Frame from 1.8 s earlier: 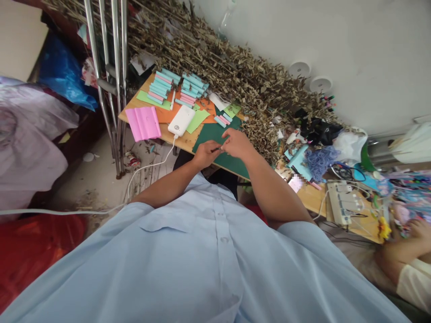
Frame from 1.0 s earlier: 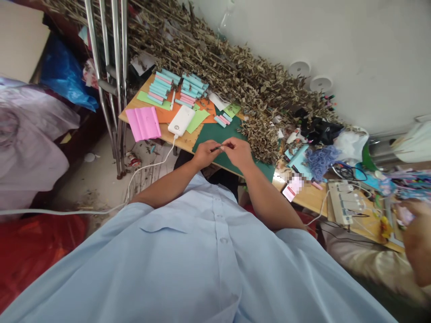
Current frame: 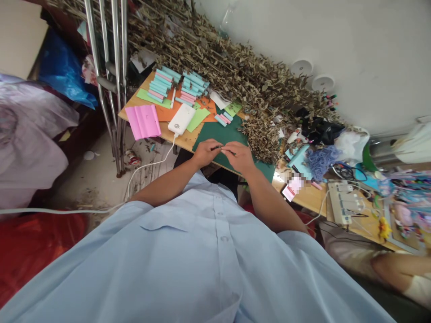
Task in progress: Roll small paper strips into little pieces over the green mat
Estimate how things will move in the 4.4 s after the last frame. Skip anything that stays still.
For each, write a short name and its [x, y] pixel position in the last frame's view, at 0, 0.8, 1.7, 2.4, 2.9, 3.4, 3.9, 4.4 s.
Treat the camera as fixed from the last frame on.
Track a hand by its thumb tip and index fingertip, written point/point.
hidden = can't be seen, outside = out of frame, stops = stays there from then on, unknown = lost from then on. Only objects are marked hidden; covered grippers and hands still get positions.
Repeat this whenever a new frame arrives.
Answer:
small light-blue paper tube: [221, 147] [218, 147] [218, 148] [208, 134] [207, 138] [211, 139] [212, 140] [208, 137]
left hand: [222, 148]/[224, 148] [221, 148]/[223, 150] [223, 149]/[223, 150] [209, 127]/[208, 131] [209, 128]/[206, 130] [214, 139]/[215, 134] [215, 140]/[215, 136] [209, 138]/[209, 133]
right hand: [223, 150]/[220, 151] [223, 152]/[218, 143] [220, 150]/[220, 148] [213, 156]/[211, 153] [236, 149]/[233, 147] [235, 154]/[229, 149] [227, 153]/[219, 147] [214, 153]/[208, 146]

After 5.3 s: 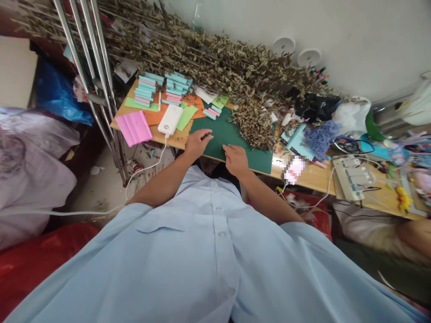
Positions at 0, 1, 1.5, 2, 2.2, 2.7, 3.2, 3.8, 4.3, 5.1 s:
right hand: [227, 153]/[222, 146] [226, 150]/[223, 143] [222, 148]/[219, 139] [221, 145]/[220, 135] [219, 138]/[219, 128] [214, 138]/[208, 128] [214, 136]/[210, 127] [213, 139]/[208, 132] [220, 136]/[217, 131] [212, 138]/[212, 137]

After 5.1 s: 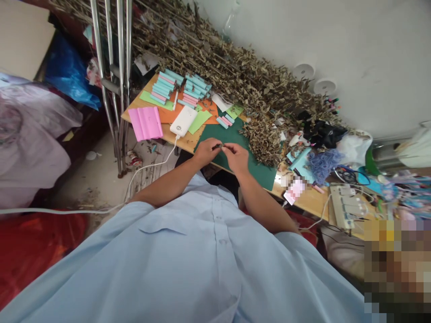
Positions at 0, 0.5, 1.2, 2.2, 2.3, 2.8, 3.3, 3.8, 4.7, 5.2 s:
small light-blue paper tube: [221, 146] [221, 146] [221, 146] [221, 143] [219, 143] [220, 146] [219, 143] [218, 131] [222, 133] [222, 133]
small bunch of dried leaves: hidden hidden hidden hidden hidden hidden hidden hidden [265, 153] [239, 155]
left hand: [220, 148]/[222, 147] [219, 147]/[223, 146] [220, 147]/[222, 146] [221, 145]/[221, 147] [221, 145]/[220, 146] [221, 147]/[221, 145] [218, 144]/[219, 142] [216, 134]/[220, 132] [246, 154]/[248, 147] [238, 156]/[241, 153]
right hand: [223, 147]/[222, 145] [223, 151]/[220, 145] [225, 150]/[219, 147] [221, 143]/[220, 146] [220, 143]/[219, 146] [234, 158]/[230, 158] [244, 166]/[240, 166] [256, 166]/[252, 165] [267, 154]/[263, 152] [243, 160]/[237, 155]

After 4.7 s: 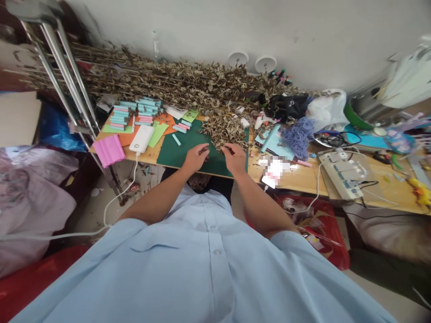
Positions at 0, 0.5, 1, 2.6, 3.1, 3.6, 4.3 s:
small bunch of dried leaves: [223, 146] [204, 155] [205, 155] [203, 155] [201, 153] stops
left hand: [207, 152]/[209, 145] [203, 157]/[206, 153] [200, 155]/[203, 156] [198, 157]/[201, 159] [198, 152]/[201, 150] [199, 157]/[200, 157] [196, 155]/[200, 156]
right hand: [223, 146]/[222, 145] [208, 158]/[202, 156] [211, 158]/[207, 156] [203, 157]/[201, 156] [202, 157]/[201, 157] [198, 155]/[199, 151] [202, 156]/[199, 158]

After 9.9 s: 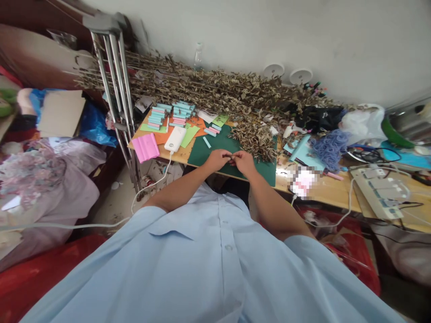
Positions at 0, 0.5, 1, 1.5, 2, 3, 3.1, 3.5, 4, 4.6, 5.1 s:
small bunch of dried leaves: [232, 158] [228, 156] [230, 156] [230, 155] [228, 154] [227, 154] [224, 154] [219, 156] [219, 157] [223, 158] [226, 157]
left hand: [229, 159]/[232, 158] [230, 152]/[226, 152] [232, 150]/[228, 152] [231, 150]/[229, 150] [229, 149]/[226, 148] [229, 151]/[225, 150] [226, 150]/[222, 149] [222, 153]/[220, 151] [223, 155]/[221, 153] [228, 157]/[223, 154] [229, 155]/[225, 155]
right hand: [229, 157]/[231, 157] [227, 155]/[227, 152] [232, 150]/[231, 151] [231, 152]/[230, 153] [230, 154]/[226, 149] [237, 147]/[234, 149] [237, 150]/[236, 149] [232, 159]/[229, 159] [234, 152]/[229, 145] [226, 159]/[224, 156] [227, 157]/[225, 156]

